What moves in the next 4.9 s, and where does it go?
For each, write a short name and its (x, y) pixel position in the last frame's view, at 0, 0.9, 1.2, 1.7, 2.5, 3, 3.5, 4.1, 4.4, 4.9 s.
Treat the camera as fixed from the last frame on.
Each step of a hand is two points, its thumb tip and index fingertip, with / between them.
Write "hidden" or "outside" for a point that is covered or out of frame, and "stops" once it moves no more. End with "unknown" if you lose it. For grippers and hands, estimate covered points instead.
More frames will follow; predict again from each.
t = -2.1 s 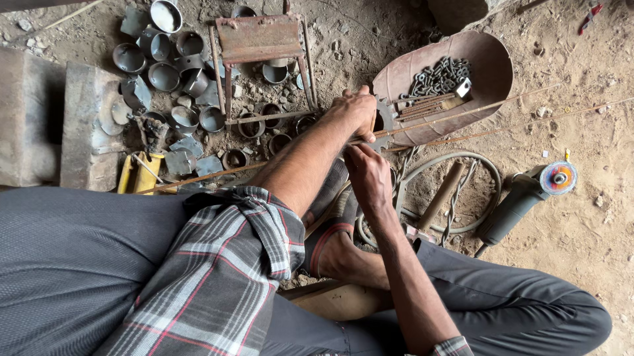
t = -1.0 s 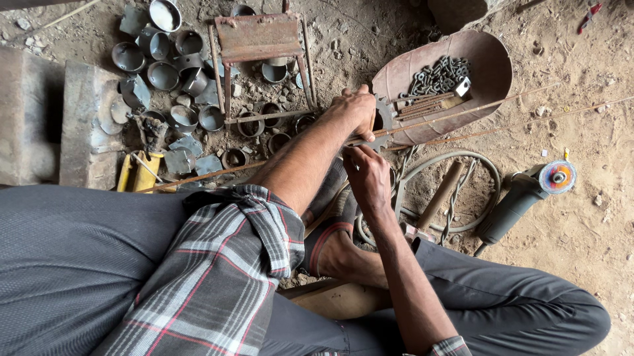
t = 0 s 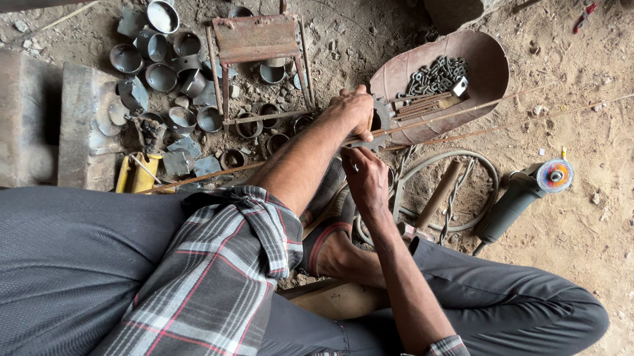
long thin rusty metal rod: (383, 132) (401, 137) (395, 138) (384, 134) (386, 136) (389, 135) (386, 137) (389, 136) (388, 135) (392, 130)
left hand: (367, 146)/(359, 125) (380, 138)/(359, 111) (352, 148)/(329, 151) (333, 148)/(329, 151) (336, 151)/(330, 156) (336, 153)/(327, 151) (332, 154)/(333, 157) (333, 154)/(328, 150) (329, 130)/(322, 141) (365, 137)/(369, 131)
right hand: (344, 159)/(343, 150) (411, 190)/(410, 180) (419, 193)/(418, 183) (412, 196)/(411, 184) (410, 195)/(408, 187) (409, 196)/(406, 186) (411, 197)/(408, 188) (414, 198)/(412, 189) (426, 188)/(424, 181) (442, 180)/(441, 172)

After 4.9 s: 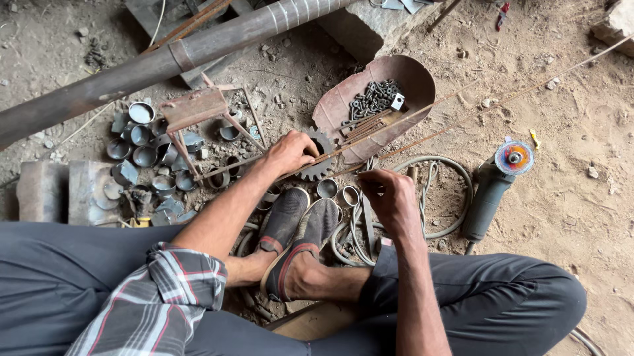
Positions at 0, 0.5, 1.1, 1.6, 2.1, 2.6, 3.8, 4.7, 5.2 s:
left hand: (314, 163)/(317, 157) (312, 163)/(315, 158) (314, 164)/(314, 159) (316, 160)/(315, 157) (309, 148)/(309, 147) (306, 143)/(310, 149) (314, 163)/(312, 159) (313, 149)/(315, 150) (318, 164)/(312, 154)
right hand: (361, 183)/(360, 176) (359, 181)/(358, 174) (357, 181)/(356, 174) (350, 184)/(350, 176) (354, 184)/(352, 177) (359, 179)/(357, 171) (353, 187)/(350, 180) (341, 189)/(340, 183) (337, 189)/(336, 183)

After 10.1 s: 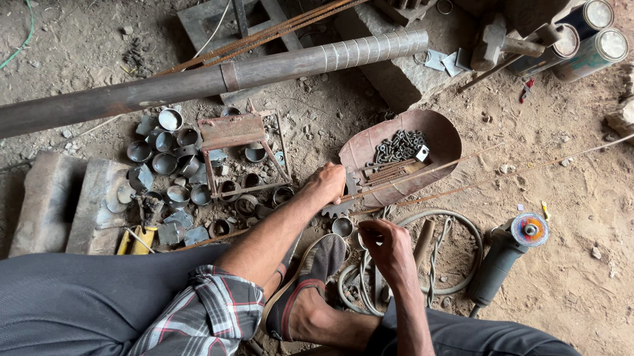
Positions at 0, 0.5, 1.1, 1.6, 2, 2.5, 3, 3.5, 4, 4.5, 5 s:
left hand: (333, 187)/(336, 189) (331, 194)/(333, 190) (331, 201)/(331, 190) (331, 202)/(330, 190) (331, 198)/(330, 191) (330, 196)/(329, 190) (331, 186)/(332, 188) (331, 187)/(330, 188) (331, 190)/(332, 187) (332, 189)/(333, 188) (331, 199)/(329, 186)

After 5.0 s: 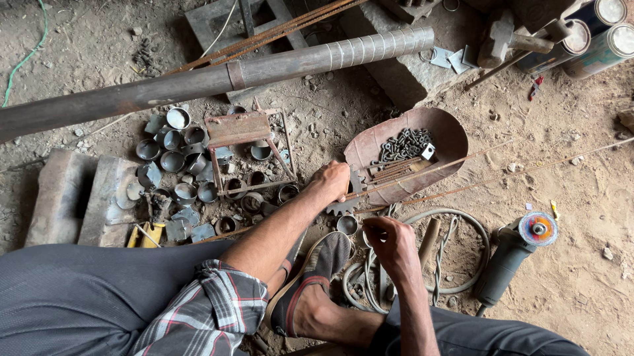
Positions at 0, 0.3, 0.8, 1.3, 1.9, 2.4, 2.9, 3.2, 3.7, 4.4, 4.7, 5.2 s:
right hand: (367, 229)/(365, 221) (363, 235)/(360, 232) (306, 263)/(307, 259) (302, 241)/(301, 236) (306, 224)/(283, 229) (312, 223)/(294, 230) stops

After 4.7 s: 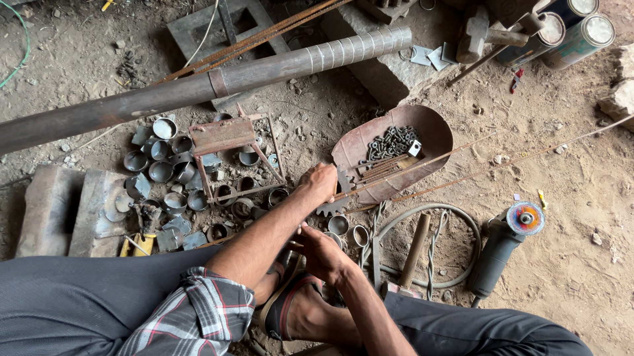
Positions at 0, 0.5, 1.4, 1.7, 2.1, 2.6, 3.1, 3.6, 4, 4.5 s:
long thin rusty metal rod: (351, 192) (351, 192) (352, 192) (352, 190) (353, 191) (353, 191) (357, 191) (362, 185) stops
left hand: (326, 192)/(324, 188) (327, 195)/(324, 188) (327, 190)/(325, 186) (330, 194)/(324, 186) (329, 196)/(325, 187) (330, 198)/(326, 188) (335, 198)/(329, 187) (340, 184)/(332, 179) (342, 185)/(333, 179) (342, 182)/(335, 175)
right hand: (303, 224)/(286, 227) (302, 223)/(287, 228) (304, 224)/(288, 228) (305, 221)/(287, 225) (306, 221)/(288, 226) (306, 221)/(290, 225) (327, 227)/(326, 230) (328, 215)/(329, 208) (324, 212)/(323, 204) (322, 210)/(322, 204)

